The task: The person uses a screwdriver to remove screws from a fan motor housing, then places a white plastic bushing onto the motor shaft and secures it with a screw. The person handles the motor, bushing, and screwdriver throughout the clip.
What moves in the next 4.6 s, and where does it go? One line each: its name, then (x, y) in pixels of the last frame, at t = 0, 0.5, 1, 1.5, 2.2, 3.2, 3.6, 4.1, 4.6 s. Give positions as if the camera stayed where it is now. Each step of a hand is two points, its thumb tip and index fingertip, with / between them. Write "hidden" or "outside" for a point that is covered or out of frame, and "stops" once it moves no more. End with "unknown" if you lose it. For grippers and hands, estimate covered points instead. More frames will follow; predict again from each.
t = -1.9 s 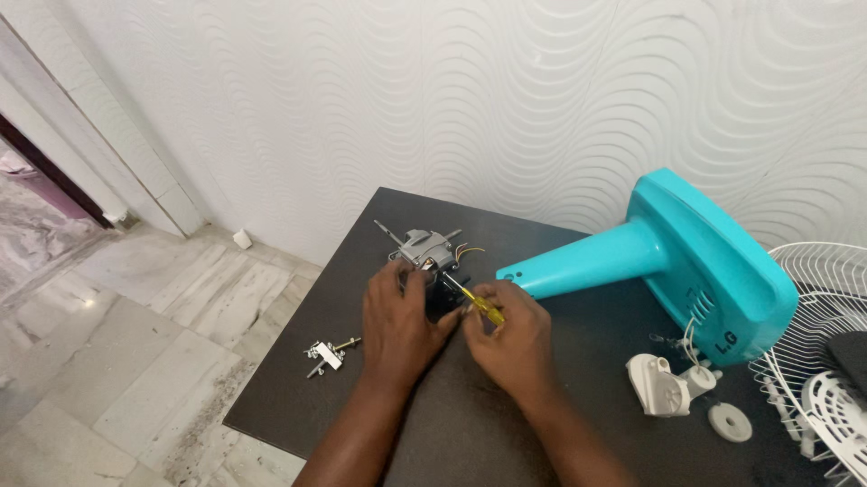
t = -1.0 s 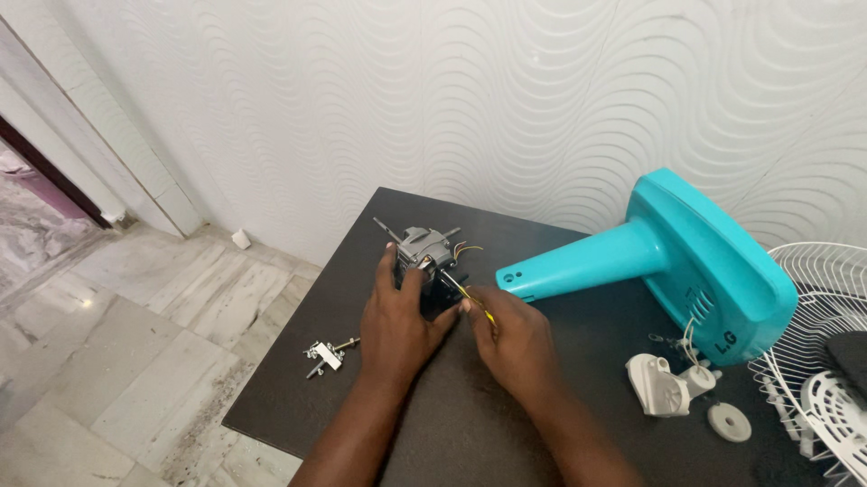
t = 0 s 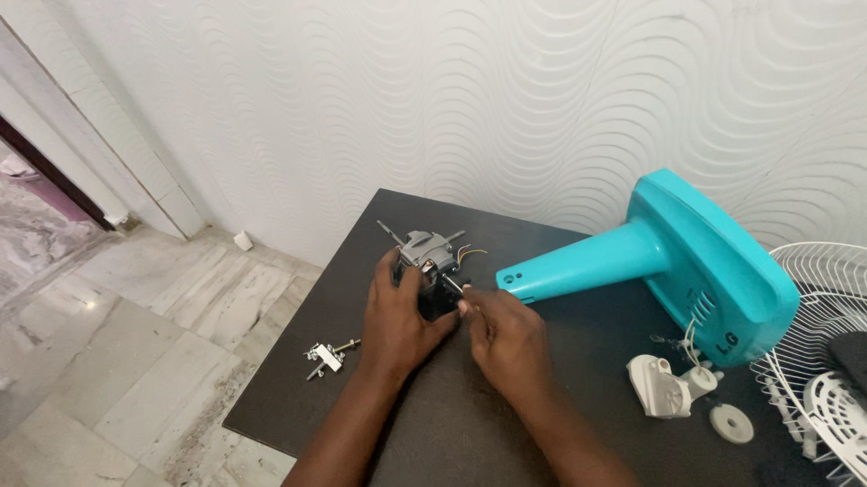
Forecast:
yellow-handled screwdriver: (466, 295) (478, 300) (486, 296) (494, 291) (486, 290) (476, 301) stops
left hand: (461, 311)/(422, 280) (461, 312)/(427, 279) (452, 315)/(428, 282) (422, 303)/(431, 276) (420, 292)/(425, 270) (465, 307)/(423, 278) stops
right hand: (464, 308)/(467, 290) (468, 298)/(471, 290) (474, 294)/(487, 301) (458, 304)/(486, 310) (463, 297)/(485, 309) (468, 303)/(472, 291) (486, 298)/(483, 290) (480, 304)/(482, 303) (473, 297)/(479, 292)

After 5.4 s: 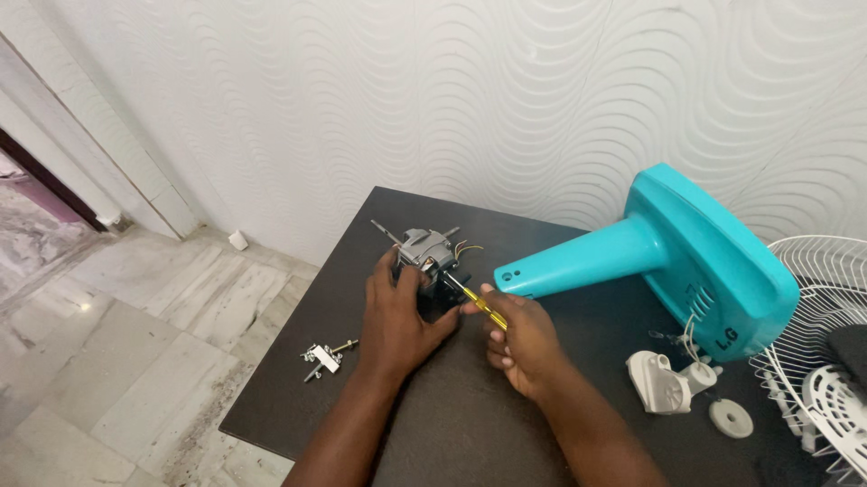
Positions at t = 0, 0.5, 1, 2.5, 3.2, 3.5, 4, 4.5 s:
yellow-handled screwdriver: (478, 303) (469, 295) (470, 292) (478, 301) (476, 301) (477, 303) (478, 302) (494, 291)
left hand: (456, 310)/(422, 280) (456, 310)/(422, 279) (455, 310)/(421, 280) (457, 309)/(421, 281) (456, 311)/(422, 281) (460, 314)/(425, 283) (457, 316)/(424, 284) (467, 331)/(439, 289)
right hand: (487, 289)/(472, 311) (468, 303)/(479, 296) (477, 289)/(477, 281) (475, 309)/(484, 265) (476, 311)/(479, 266) (475, 311)/(480, 277) (478, 314)/(480, 274) (473, 301)/(481, 302)

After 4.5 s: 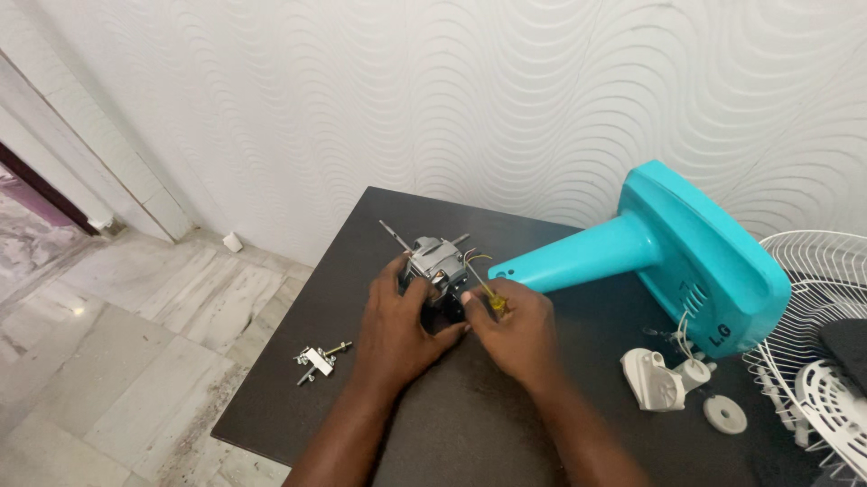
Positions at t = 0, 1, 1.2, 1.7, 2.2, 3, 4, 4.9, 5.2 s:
yellow-handled screwdriver: (489, 291) (488, 292) (495, 285) (489, 286) (478, 304) (479, 301) (483, 299) (480, 306) (484, 309)
right hand: (468, 300)/(476, 301) (472, 296)/(478, 296) (470, 298)/(474, 295) (493, 295)/(492, 290) (488, 310)/(485, 312) (488, 308)/(488, 301) (493, 306)/(491, 268) (479, 317)/(482, 279) (486, 319)/(498, 296)

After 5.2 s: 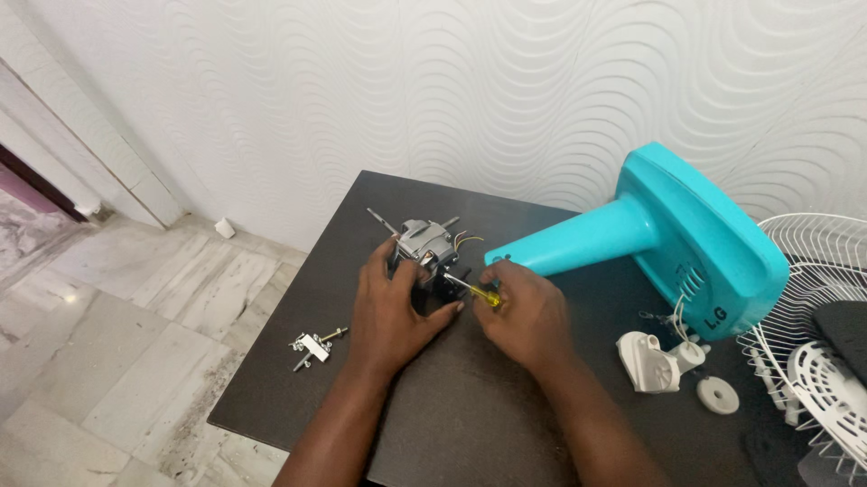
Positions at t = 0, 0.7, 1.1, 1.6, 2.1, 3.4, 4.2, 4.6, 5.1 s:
right hand: (480, 301)/(491, 279) (465, 281)/(467, 283) (465, 286)/(472, 284) (471, 285)/(482, 268) (480, 290)/(478, 275) (477, 297)/(487, 265) (462, 281)/(469, 274) (468, 283)/(473, 277) (472, 288)/(476, 281)

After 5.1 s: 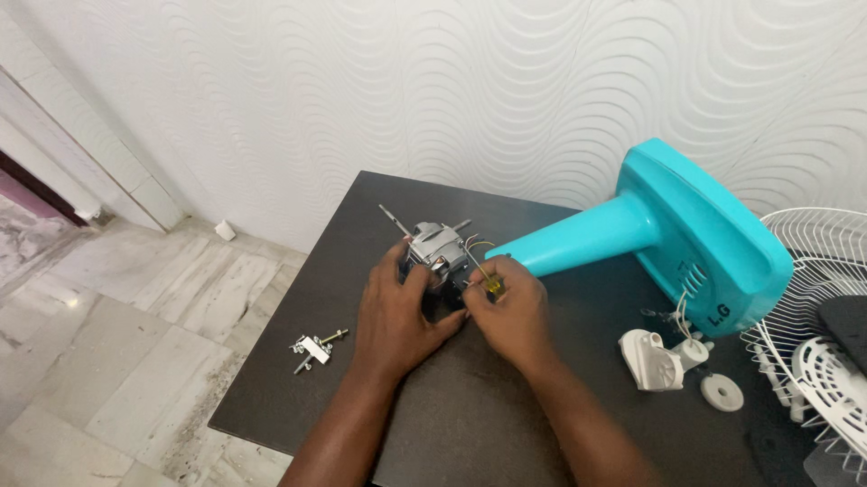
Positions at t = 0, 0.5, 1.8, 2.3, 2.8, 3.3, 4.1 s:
grey fan motor with black housing: (439, 261) (437, 256) (424, 246) (426, 248) (433, 253) stops
left hand: (462, 317)/(432, 279) (461, 313)/(429, 278) (456, 282)/(417, 265) (445, 274)/(415, 283) (437, 271)/(421, 294) (433, 272)/(408, 305) (423, 270)/(420, 262)
right hand: (473, 288)/(477, 281) (478, 286)/(485, 276) (473, 281)/(477, 267) (466, 291)/(463, 269) (467, 284)/(469, 262) (473, 283)/(477, 270) (461, 285)/(465, 280)

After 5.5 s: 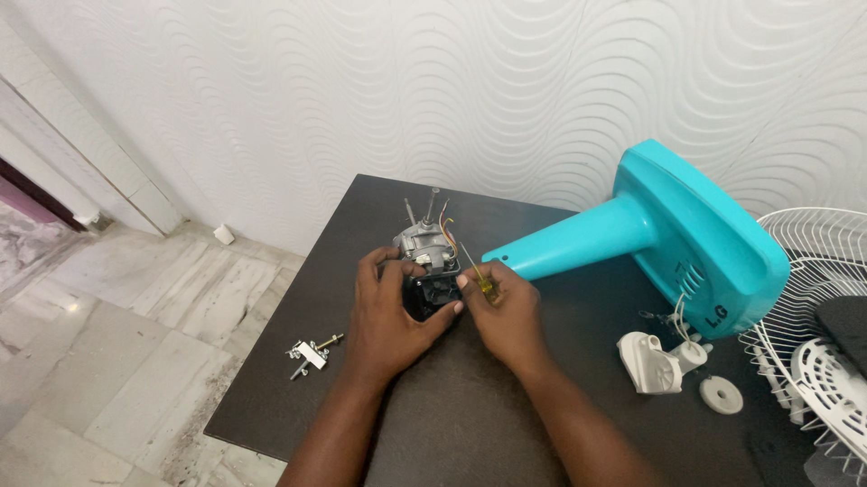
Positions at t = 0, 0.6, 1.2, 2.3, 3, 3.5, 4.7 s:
grey fan motor with black housing: (428, 265) (430, 266) (406, 256) stops
left hand: (456, 309)/(414, 270) (458, 317)/(415, 273) (441, 294)/(391, 264) stops
right hand: (462, 280)/(465, 280) (463, 280)/(470, 276) (470, 286)/(473, 259) (462, 288)/(465, 270) (467, 279)/(478, 258) (470, 277)/(481, 257) (463, 290)/(471, 262)

